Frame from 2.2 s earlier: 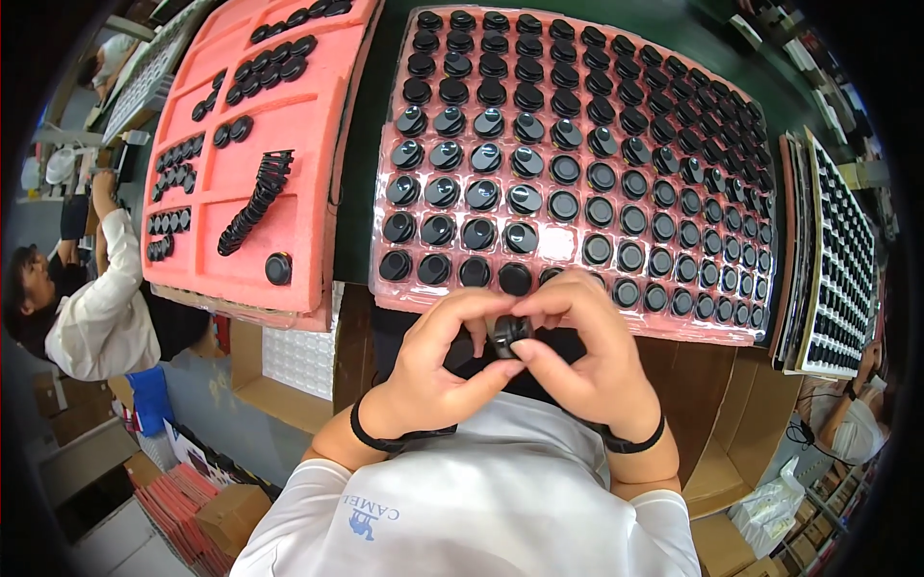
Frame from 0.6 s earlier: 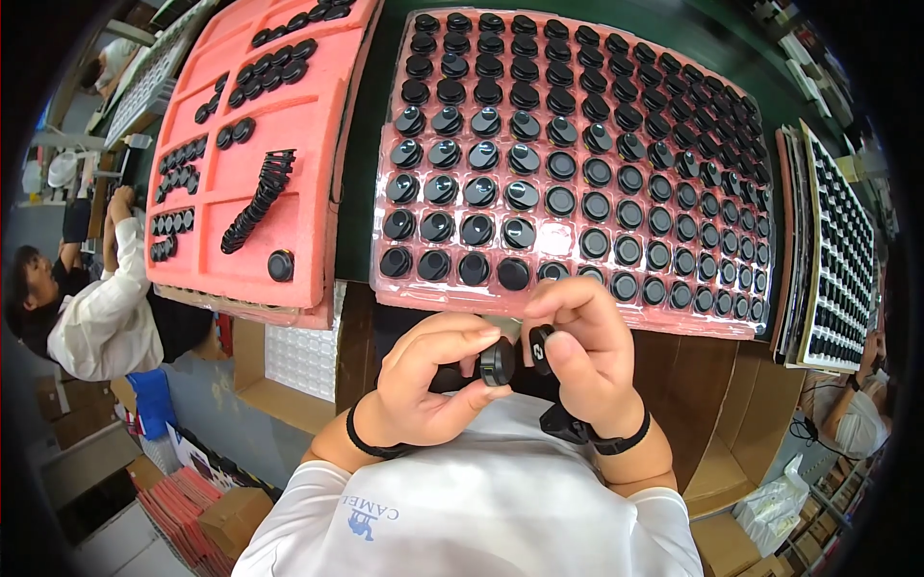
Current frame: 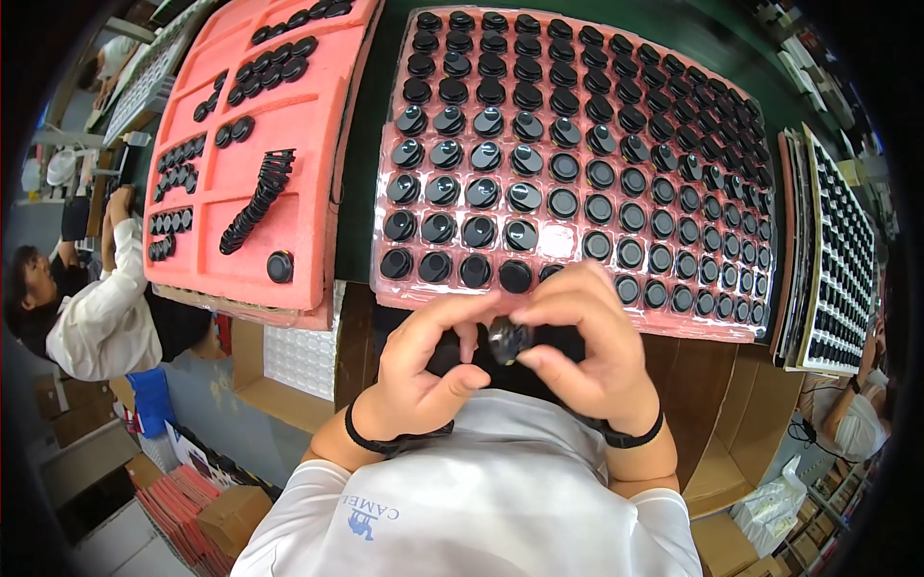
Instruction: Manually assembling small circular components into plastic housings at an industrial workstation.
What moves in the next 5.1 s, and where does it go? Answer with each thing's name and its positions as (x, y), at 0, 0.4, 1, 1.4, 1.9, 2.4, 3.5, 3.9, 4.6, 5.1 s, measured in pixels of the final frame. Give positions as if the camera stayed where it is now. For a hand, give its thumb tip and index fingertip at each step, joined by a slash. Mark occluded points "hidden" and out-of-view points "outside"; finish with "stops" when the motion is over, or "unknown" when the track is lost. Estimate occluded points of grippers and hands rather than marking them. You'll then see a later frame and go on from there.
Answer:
round black plastic housing: (508, 339) (562, 241) stops
round black plastic housing: (562, 203) (562, 203) (562, 203) (563, 202) (521, 279) (489, 342) (505, 361) (496, 358) (505, 311) (566, 204)
left hand: (493, 386)/(488, 303) (410, 365)/(479, 285) (410, 366)/(474, 242) (407, 356)/(481, 263) (481, 347)/(489, 279) (485, 371)/(494, 313) (506, 383)/(504, 333) (503, 382)/(496, 329) (480, 363)/(481, 287) (403, 341)/(476, 272)
right hand: (524, 350)/(532, 309) (570, 250)/(576, 227) (486, 368)/(469, 349) (577, 229)/(573, 194) (559, 305)/(555, 272) (575, 328)/(544, 297) (527, 362)/(525, 313) (549, 358)/(536, 305) (531, 325)/(529, 289) (581, 209)/(586, 185)

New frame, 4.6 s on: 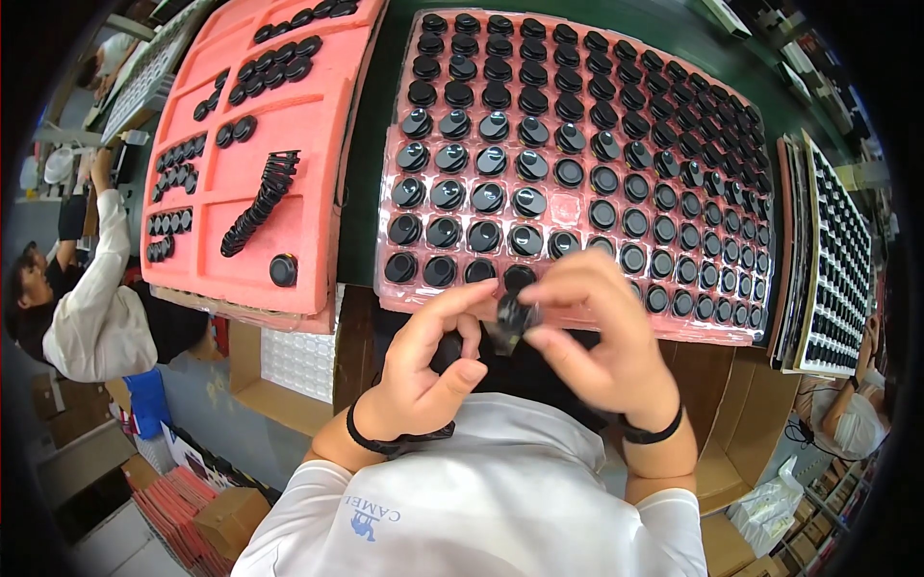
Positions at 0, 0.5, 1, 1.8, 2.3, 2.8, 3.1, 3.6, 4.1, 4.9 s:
round black plastic housing: (513, 317) (570, 209) stops
round black plastic housing: (569, 173) (569, 173) (569, 173) (577, 174) (519, 344) (539, 392) (545, 427) (552, 445) (556, 441) (535, 380)
left hand: (487, 369)/(487, 292) (412, 348)/(482, 278) (409, 335)/(486, 258) (452, 337)/(507, 291) (496, 349)/(515, 312) (530, 421)/(534, 357) (543, 439)/(538, 389) (550, 458)/(549, 416) (550, 462)/(547, 408) (534, 408)/(534, 340)
right hand: (537, 331)/(536, 295) (585, 215)/(590, 191) (497, 359)/(484, 332) (590, 188)/(584, 163) (534, 364)/(534, 339) (618, 371)/(585, 338) (601, 428)/(595, 381) (577, 439)/(575, 404) (597, 439)/(590, 397) (551, 402)/(561, 367)

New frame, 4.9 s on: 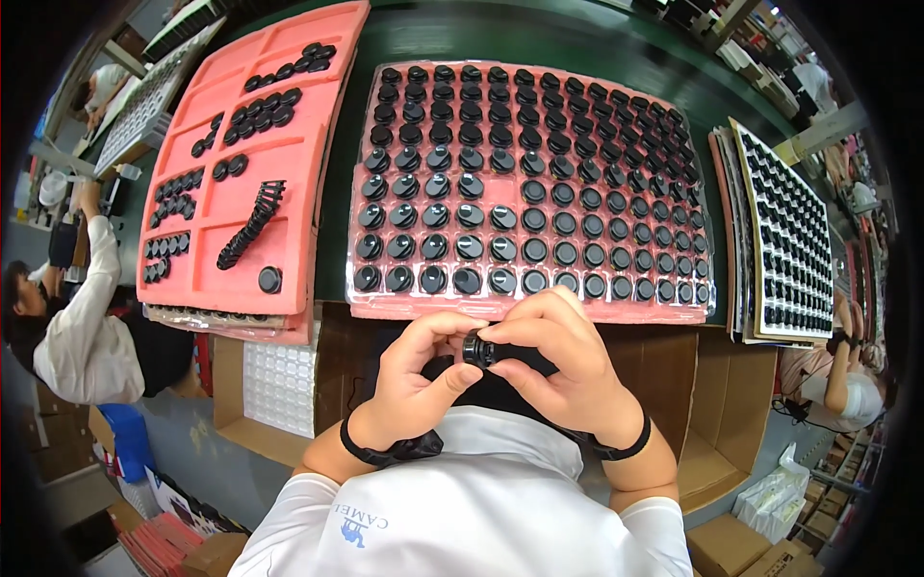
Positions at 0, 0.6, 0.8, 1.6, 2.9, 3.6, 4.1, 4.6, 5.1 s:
round black plastic housing: (478, 349) (505, 191) stops
round black plastic housing: (533, 190) (533, 190) (533, 190) (533, 190) (534, 195) (489, 323) (521, 312) (538, 332) (540, 342)
left hand: (482, 377)/(476, 320) (361, 309)/(424, 280) (343, 304)/(419, 276) (381, 319)/(439, 292) (451, 305)/(466, 295) (482, 336)/(490, 305) (514, 329)/(518, 290) (534, 359)/(528, 309) (535, 372)/(532, 319)
right hand: (496, 370)/(496, 332) (515, 194)/(517, 176) (517, 196)/(518, 180) (450, 383)/(426, 369) (548, 212)/(553, 191) (505, 341)/(504, 309) (603, 281)/(559, 277) (560, 324)/(543, 297) (569, 333)/(556, 303)

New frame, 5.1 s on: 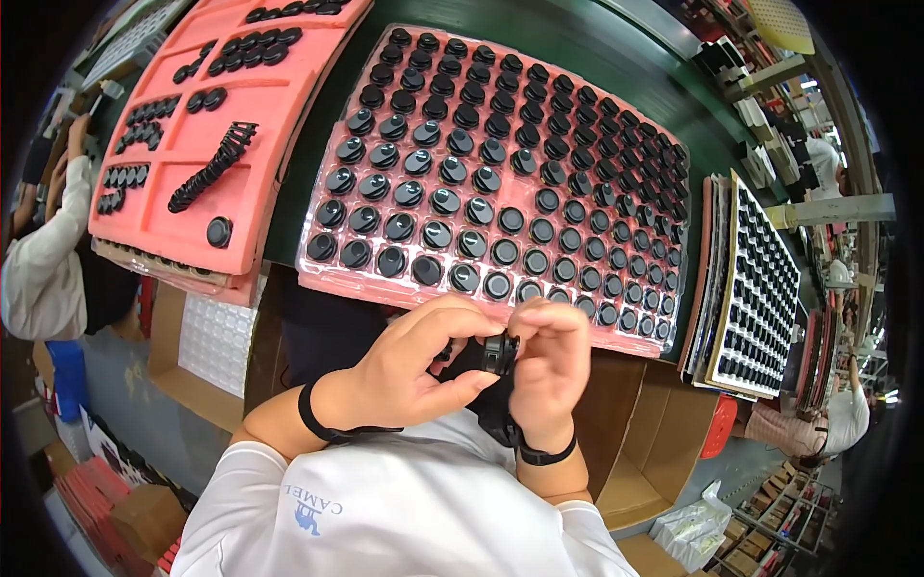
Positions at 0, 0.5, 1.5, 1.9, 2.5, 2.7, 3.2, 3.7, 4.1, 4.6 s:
round black plastic housing: (498, 353) (495, 354) (527, 189) (517, 190) stops
round black plastic housing: (547, 201) (547, 201) (547, 201) (547, 201) (547, 201) (547, 201) (555, 201) (479, 323) (460, 324) (470, 338)
left hand: (486, 382)/(494, 327) (483, 383)/(492, 328) (460, 322)/(474, 278) (465, 320)/(476, 266) (471, 327)/(483, 259) (455, 330)/(481, 288) (452, 340)/(473, 319) (463, 351)/(469, 294) (462, 357)/(458, 306) (470, 367)/(468, 315)
right hand: (531, 350)/(523, 316) (525, 376)/(529, 314) (538, 194)/(547, 181) (529, 193)/(537, 181) (513, 274)/(507, 263) (561, 212)/(560, 203) (558, 208)/(562, 192) (506, 318)/(493, 297) (549, 318)/(518, 289) (501, 327)/(496, 302)

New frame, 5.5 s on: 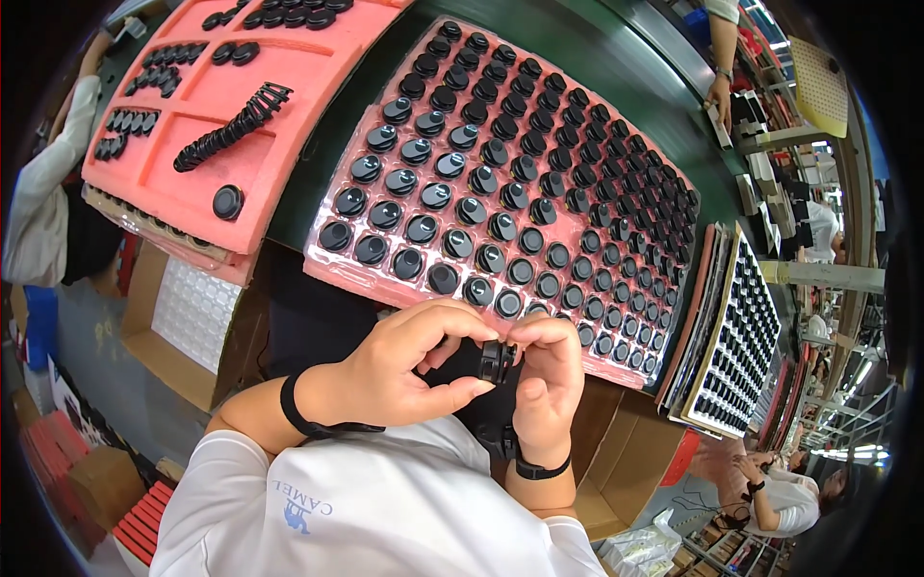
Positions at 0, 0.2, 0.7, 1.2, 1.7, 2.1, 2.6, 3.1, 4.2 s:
round black plastic housing: (495, 361) (497, 355) (566, 249) (571, 227) stops
round black plastic housing: (589, 241) (589, 241) (589, 241) (589, 241) (589, 241) (595, 241) (504, 331) (486, 339) (496, 361)
left hand: (481, 390)/(487, 332) (481, 384)/(487, 330) (465, 325)/(486, 304) (434, 279)/(483, 289) (449, 278)/(499, 279) (447, 310)/(487, 308) (483, 353)/(501, 312) (472, 360)/(492, 314) (484, 380)/(495, 337)
right hand: (511, 374)/(522, 330) (494, 375)/(514, 338) (581, 254)/(593, 235) (573, 236)/(585, 224) (489, 320)/(500, 298) (603, 249)/(611, 236) (523, 348)/(531, 319) (557, 340)/(525, 309) (541, 355)/(535, 323)

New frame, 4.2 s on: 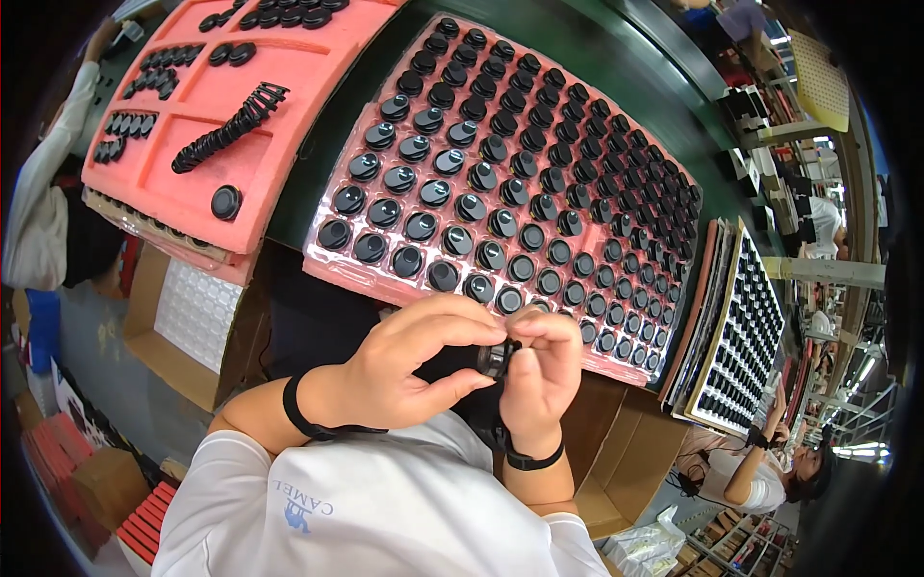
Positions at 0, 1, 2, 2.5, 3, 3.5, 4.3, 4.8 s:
round black plastic housing: (495, 359) (492, 365) (488, 353) (562, 274) (601, 235) stops
long stack of black discs: (231, 131) (231, 131) (231, 131) (231, 131) (231, 131) (231, 131) (187, 110) (156, 217)
left hand: (484, 378)/(495, 335) (483, 385)/(494, 340) (474, 385)/(479, 321) (460, 362)/(473, 307) (430, 349)/(442, 318) (332, 288)/(330, 264) (183, 113)/(197, 108) (130, 167)/(176, 237)
right hand: (541, 353)/(536, 321) (540, 363)/(534, 336) (487, 378)/(507, 330) (580, 288)/(588, 266) (606, 242)/(617, 229) (608, 248)/(617, 235) (572, 347)/(570, 338) (529, 342)/(530, 331)

